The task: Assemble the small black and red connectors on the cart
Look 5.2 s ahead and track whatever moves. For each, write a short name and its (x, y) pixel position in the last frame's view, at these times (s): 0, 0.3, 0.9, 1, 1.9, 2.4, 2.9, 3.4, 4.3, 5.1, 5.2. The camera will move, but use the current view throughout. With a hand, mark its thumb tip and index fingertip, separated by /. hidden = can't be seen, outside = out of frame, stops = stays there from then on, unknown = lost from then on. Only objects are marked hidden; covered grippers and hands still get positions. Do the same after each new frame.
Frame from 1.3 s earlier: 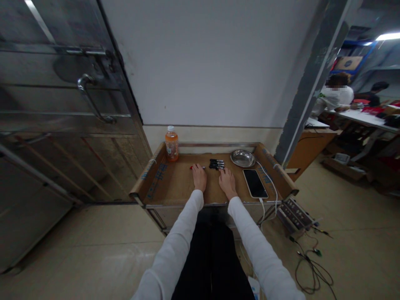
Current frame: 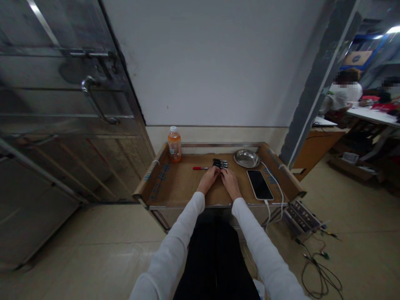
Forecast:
black-capped pen: (221, 169) (221, 167) (220, 169) (218, 169) (199, 171) stops
black-capped pen: (221, 165) (221, 165) (221, 165) (221, 165) (221, 165) (221, 165) (221, 168) (222, 168) (221, 170) (201, 171) (201, 172)
left hand: (217, 173)/(220, 171) (219, 174)/(223, 167) (218, 173)/(221, 170) (217, 173)/(220, 170) (210, 180)/(214, 177) (217, 174)/(219, 173) (220, 173)/(223, 172) (220, 172)/(224, 165) (218, 173)/(220, 170) (200, 175)/(200, 173) (199, 175)/(199, 173)

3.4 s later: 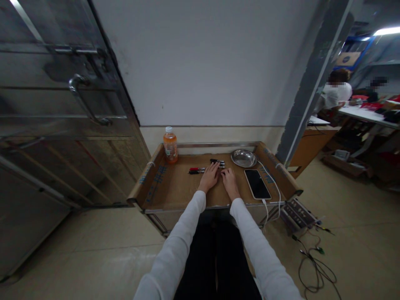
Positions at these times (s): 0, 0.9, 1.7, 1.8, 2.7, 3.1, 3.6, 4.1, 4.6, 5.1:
black-capped pen: (219, 168) (218, 171) (198, 173) (198, 173) stops
black-capped pen: (218, 163) (218, 163) (218, 163) (218, 163) (218, 163) (218, 163) (218, 163) (219, 166) (221, 170) (211, 170)
left hand: (217, 173)/(221, 165) (216, 174)/(217, 171) (197, 176)/(197, 174) (196, 177)/(196, 174) (213, 171)/(215, 171) (212, 171)/(214, 171) (213, 171)/(216, 169) (217, 172)/(219, 165) (219, 173)/(218, 172) (210, 173)/(210, 171)
right hand: (223, 174)/(220, 173) (224, 174)/(220, 166) (217, 173)/(214, 166) (218, 173)/(214, 167) (221, 171)/(221, 170) (223, 171)/(221, 170) (221, 172)/(219, 170) (225, 170)/(225, 169) (228, 171)/(227, 169) (221, 173)/(216, 165)

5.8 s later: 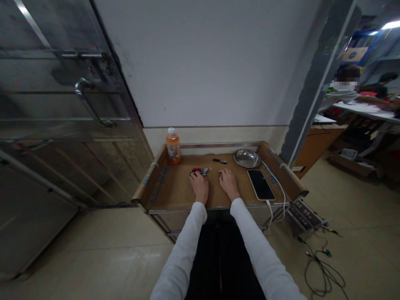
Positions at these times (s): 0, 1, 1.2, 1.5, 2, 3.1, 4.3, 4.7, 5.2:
black-capped pen: (220, 161) (220, 161) (220, 161) (220, 161) (220, 161) (223, 174) (199, 176) (197, 179) (197, 179)
left hand: (201, 177)/(200, 175) (218, 172)/(220, 169) (218, 171)/(221, 171) (219, 172)/(222, 172) (220, 172)/(222, 172) (222, 176)/(222, 174) (202, 178)/(201, 176) (213, 179)/(215, 176) (216, 180)/(220, 177)
right hand: (222, 176)/(219, 173) (227, 171)/(226, 169) (227, 173)/(226, 171) (227, 173)/(226, 172) (227, 172)/(225, 172) (228, 171)/(227, 168) (223, 178)/(222, 171) (224, 180)/(222, 173) (224, 180)/(223, 173)

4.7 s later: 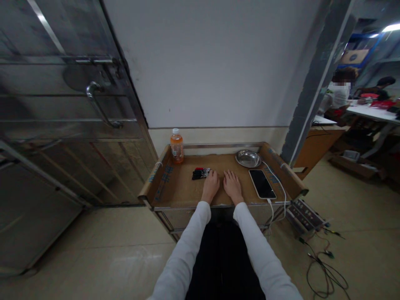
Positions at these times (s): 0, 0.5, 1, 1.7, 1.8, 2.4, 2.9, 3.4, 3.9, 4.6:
black-capped pen: (199, 178) (199, 178) (199, 178) (199, 178) (199, 178) (197, 176) (216, 177) (222, 171) (218, 171) (222, 173)
left hand: (215, 178)/(217, 175) (218, 179)/(222, 176) (217, 180)/(221, 177) (217, 180)/(221, 177) (217, 180)/(221, 178) (199, 180)/(197, 176) (213, 179)/(212, 176) (220, 169)/(221, 165) (210, 167)/(209, 165) (220, 177)/(223, 176)

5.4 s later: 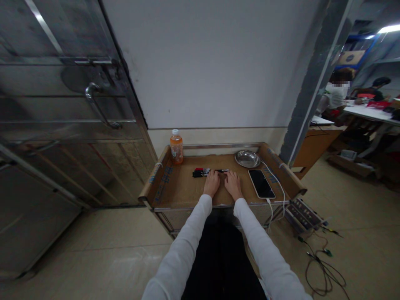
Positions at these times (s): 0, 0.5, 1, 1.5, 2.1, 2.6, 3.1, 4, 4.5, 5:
black-capped pen: (200, 176) (200, 176) (211, 176) (219, 175) (219, 173) (219, 173) stops
left hand: (218, 177)/(220, 176) (211, 176)/(213, 172) (212, 178)/(212, 174) (219, 177)/(219, 174) (217, 172)/(216, 169) (212, 171)/(213, 168) (218, 177)/(219, 175) (218, 177)/(219, 176) (220, 179)/(222, 176) (218, 177)/(218, 176)

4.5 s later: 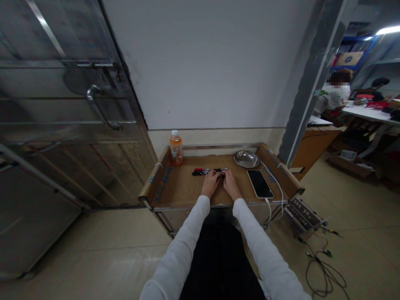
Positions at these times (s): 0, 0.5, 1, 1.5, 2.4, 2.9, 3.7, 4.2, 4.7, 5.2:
black-capped pen: (199, 174) (199, 174) (199, 174) (199, 174) (201, 173) (216, 173) (218, 173) stops
left hand: (219, 179)/(221, 176) (217, 177)/(218, 176) (217, 176)/(216, 175) (217, 177)/(217, 176) (204, 176)/(203, 173) (214, 175)/(215, 173) (217, 173)/(215, 168) (213, 171)/(212, 167) (220, 177)/(220, 177) (218, 176)/(220, 175)

